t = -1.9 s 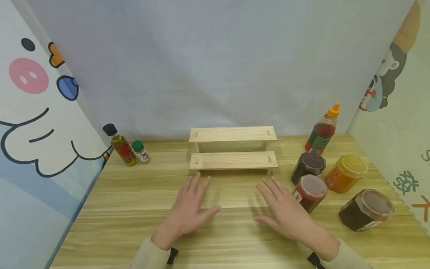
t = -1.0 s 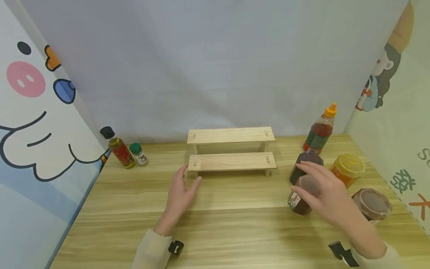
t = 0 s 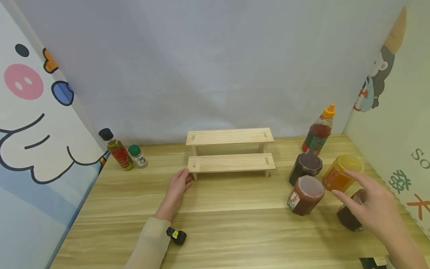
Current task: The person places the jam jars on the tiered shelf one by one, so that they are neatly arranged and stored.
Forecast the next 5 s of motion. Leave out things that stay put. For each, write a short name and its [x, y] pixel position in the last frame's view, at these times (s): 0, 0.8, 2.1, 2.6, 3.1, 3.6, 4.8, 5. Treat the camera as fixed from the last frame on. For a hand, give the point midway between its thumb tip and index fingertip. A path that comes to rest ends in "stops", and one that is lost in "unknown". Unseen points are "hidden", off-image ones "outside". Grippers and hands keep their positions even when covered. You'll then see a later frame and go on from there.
dark red jam jar: [359, 211] [359, 211] [362, 210] [362, 211] [358, 209] [358, 201] [333, 169] [315, 168]
right hand: [329, 179] [354, 185] [349, 206] [346, 207] [346, 211] [345, 201] [323, 169] [307, 167]

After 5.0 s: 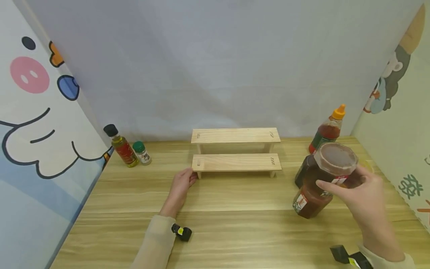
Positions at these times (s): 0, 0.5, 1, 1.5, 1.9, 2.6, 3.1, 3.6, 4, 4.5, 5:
dark red jam jar: [329, 170] [299, 164] [280, 156] [263, 151] [252, 144] [234, 128] [226, 123] [220, 122] [217, 120] [214, 121] [213, 122]
right hand: [316, 168] [289, 163] [271, 156] [255, 150] [244, 144] [227, 129] [219, 124] [213, 122] [210, 121] [208, 122] [211, 124]

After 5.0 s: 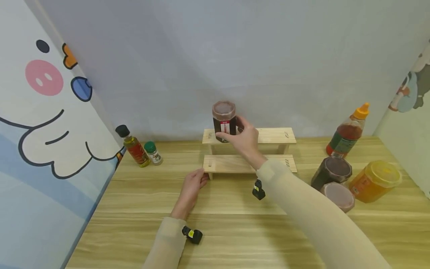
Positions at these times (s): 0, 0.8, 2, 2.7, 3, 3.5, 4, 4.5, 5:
right hand: [222, 125] [238, 131] [258, 145] [297, 152] [312, 157] [339, 162] [363, 161] [378, 164] [376, 171]

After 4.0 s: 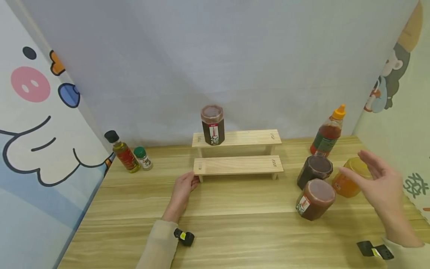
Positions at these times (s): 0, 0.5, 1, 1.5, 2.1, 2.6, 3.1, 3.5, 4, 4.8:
yellow-orange jam jar: [353, 176] [353, 176] [353, 176] [354, 177] [354, 177] [355, 177] [357, 176] [366, 168] [370, 159] [346, 146]
right hand: [342, 157] [355, 160] [354, 167] [342, 173] [339, 175] [339, 175] [341, 174] [349, 166] [353, 156] [332, 144]

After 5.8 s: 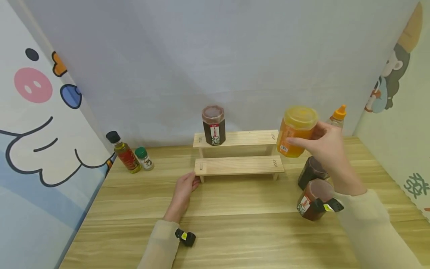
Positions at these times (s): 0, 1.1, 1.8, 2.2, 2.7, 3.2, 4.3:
yellow-orange jam jar: [296, 132] [259, 124] stops
right hand: [285, 131] [250, 124] [250, 124] [250, 124] [257, 122] [260, 125] [266, 140]

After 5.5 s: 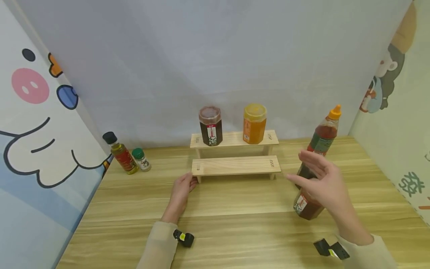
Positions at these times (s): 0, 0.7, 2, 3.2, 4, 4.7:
light red jam jar: [310, 203] [310, 203] [310, 203] [313, 198] [311, 197] [302, 187]
right hand: [287, 162] [304, 173] [307, 185] [302, 195] [300, 194] [290, 186]

